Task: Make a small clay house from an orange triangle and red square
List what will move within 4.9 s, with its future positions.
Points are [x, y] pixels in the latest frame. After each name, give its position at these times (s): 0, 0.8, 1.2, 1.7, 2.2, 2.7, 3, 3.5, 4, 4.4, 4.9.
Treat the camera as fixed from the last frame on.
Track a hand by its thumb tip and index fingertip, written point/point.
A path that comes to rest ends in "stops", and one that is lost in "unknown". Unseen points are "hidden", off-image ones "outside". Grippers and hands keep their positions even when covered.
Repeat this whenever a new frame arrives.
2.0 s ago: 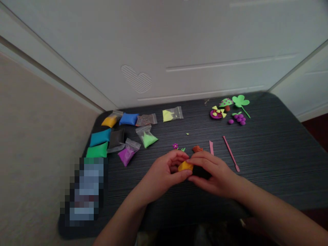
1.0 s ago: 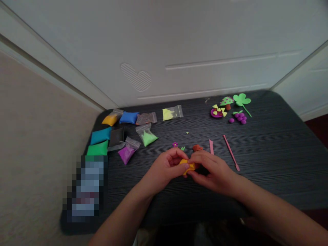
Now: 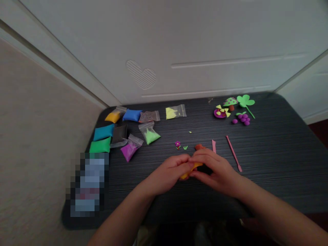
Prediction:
orange clay lump: [188, 172] [181, 164] [172, 163] [161, 151] [157, 158] [164, 160] [166, 161] [184, 172] [175, 166] [182, 168] [184, 168]
left hand: [195, 163]/[196, 171] [193, 167]/[193, 173] [185, 163]/[182, 170] [171, 141]/[171, 138] [164, 139]/[166, 150] [170, 141]/[173, 150] [172, 142]/[175, 153] [188, 149]/[194, 159] [180, 142]/[182, 152] [180, 144]/[187, 154] [180, 147]/[188, 156]
right hand: [195, 176]/[189, 162] [195, 171]/[189, 166] [194, 179]/[190, 177] [199, 180]/[186, 181] [204, 160]/[207, 175] [192, 178]/[187, 177] [192, 178]/[195, 183] [189, 182]/[188, 173] [194, 208]/[195, 204] [190, 171]/[191, 171] [189, 178]/[183, 164]

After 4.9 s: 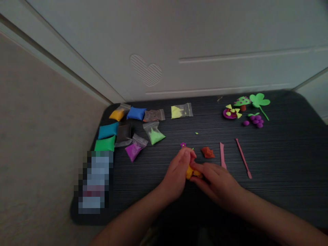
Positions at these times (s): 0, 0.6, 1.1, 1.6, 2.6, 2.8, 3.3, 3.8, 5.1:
orange clay lump: [190, 172] [165, 155] [170, 160] [147, 180] [160, 148] [152, 138] hidden hidden hidden
small orange clay piece: hidden [211, 183] [218, 171] [225, 159] [214, 165] [215, 164] [216, 168] hidden hidden
bag of purple clay: [134, 149] [134, 149] [134, 149] [134, 149] [134, 149] [130, 149] [134, 140] [128, 126] hidden
bag of light green clay: [155, 135] [155, 135] [155, 135] [155, 135] [152, 133] [147, 124] stops
bag of orange clay: [118, 114] [118, 114] [118, 114] [118, 114] [118, 114] [118, 114] [118, 114] [111, 112] [102, 104]
bag of teal clay: [108, 130] [108, 130] [108, 130] [108, 130] [108, 130] [108, 130] [108, 130] [98, 129] [101, 116]
bag of green clay: [105, 144] [105, 144] [105, 144] [105, 144] [105, 144] [105, 144] [105, 144] [101, 146] [106, 129]
bag of brown clay: [154, 115] [154, 115] [154, 115] [154, 115] [154, 115] [154, 109] stops
left hand: [187, 151]/[195, 160] [163, 134]/[171, 141] [168, 137]/[178, 145] [152, 149]/[159, 158] [167, 143]/[171, 139] [162, 133]/[162, 127] [136, 140]/[131, 132] [131, 124]/[123, 118] [142, 131]/[135, 131]
right hand: [195, 183]/[189, 168] [209, 185]/[209, 192] [219, 151]/[214, 160] [215, 160]/[215, 150] [207, 166]/[198, 160] [207, 165]/[200, 161] [207, 169]/[203, 170] [208, 163]/[201, 167] [208, 162]/[202, 165]

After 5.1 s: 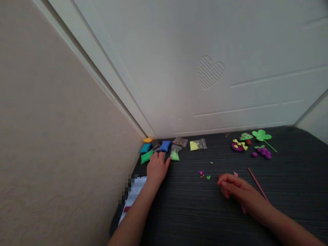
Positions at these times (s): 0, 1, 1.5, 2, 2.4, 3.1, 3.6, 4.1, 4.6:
small orange clay piece: hidden [235, 189] [224, 196] [214, 203] stops
red clay lump: [219, 177] [219, 177] [219, 177] [222, 181] [213, 174] [218, 182] [224, 182] [230, 181] [237, 180]
small red clay piece: hidden hidden hidden hidden hidden hidden [215, 181] [204, 172] hidden
left hand: [171, 158]/[166, 159] [189, 165]/[188, 169] [189, 165]/[189, 159] [215, 179]/[217, 171] [215, 178]/[219, 170] [218, 181]/[213, 179] [215, 177]/[211, 175] [202, 166]/[205, 163] [200, 153]/[199, 147]
right hand: [222, 182]/[219, 187] [227, 174]/[218, 172] [211, 211]/[199, 204] [227, 184]/[220, 181] [218, 181]/[213, 172] [218, 187]/[216, 184] [275, 238]/[274, 243] [225, 176]/[225, 174] [230, 165]/[219, 168]

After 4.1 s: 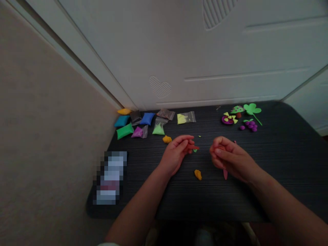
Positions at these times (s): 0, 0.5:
red clay lump: [220, 156] [227, 155]
left hand: [189, 141]/[193, 138] [187, 128]/[186, 121]
right hand: [215, 151]/[215, 149] [221, 140]/[209, 143]

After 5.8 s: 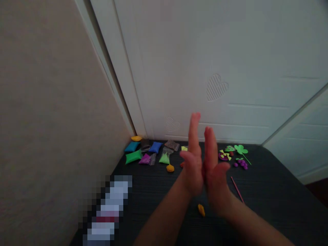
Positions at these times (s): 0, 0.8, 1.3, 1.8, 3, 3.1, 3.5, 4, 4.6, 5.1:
red clay lump: [204, 168] [188, 152] [212, 144] [222, 146] [223, 148] [223, 149] [223, 149] [220, 146] [217, 143] [218, 139]
left hand: [177, 153]/[195, 114] [172, 133]/[186, 123] [211, 136]/[210, 126] [221, 149]/[223, 135] [224, 152]/[223, 145] [224, 152]/[223, 144] [225, 151]/[222, 146] [222, 149]/[221, 142] [218, 145]/[217, 138] [221, 143]/[217, 133]
right hand: [218, 171]/[210, 133] [200, 150]/[200, 135] [212, 150]/[211, 141] [222, 152]/[223, 139] [222, 153]/[220, 142] [222, 153]/[220, 142] [221, 152]/[218, 141] [220, 152]/[221, 137] [223, 150]/[222, 142] [221, 147]/[226, 139]

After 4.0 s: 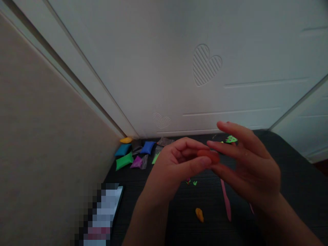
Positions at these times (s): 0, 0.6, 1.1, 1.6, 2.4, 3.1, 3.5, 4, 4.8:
red clay lump: [209, 157] [205, 151] [206, 146] [200, 140] [211, 145] [211, 150] [209, 150] [207, 153] [204, 155]
left hand: [211, 162]/[209, 150] [206, 155]/[205, 144] [209, 153]/[204, 137] [199, 141]/[199, 130] [207, 143]/[207, 134] [209, 150]/[205, 134] [202, 147]/[198, 131] [210, 159]/[202, 130] [215, 163]/[207, 133]
right hand: [211, 162]/[209, 145] [216, 157]/[211, 152] [214, 152]/[216, 147] [205, 155]/[209, 136] [207, 147]/[207, 138] [206, 155]/[204, 145] [207, 157]/[203, 145] [206, 161]/[199, 149] [206, 163]/[197, 152]

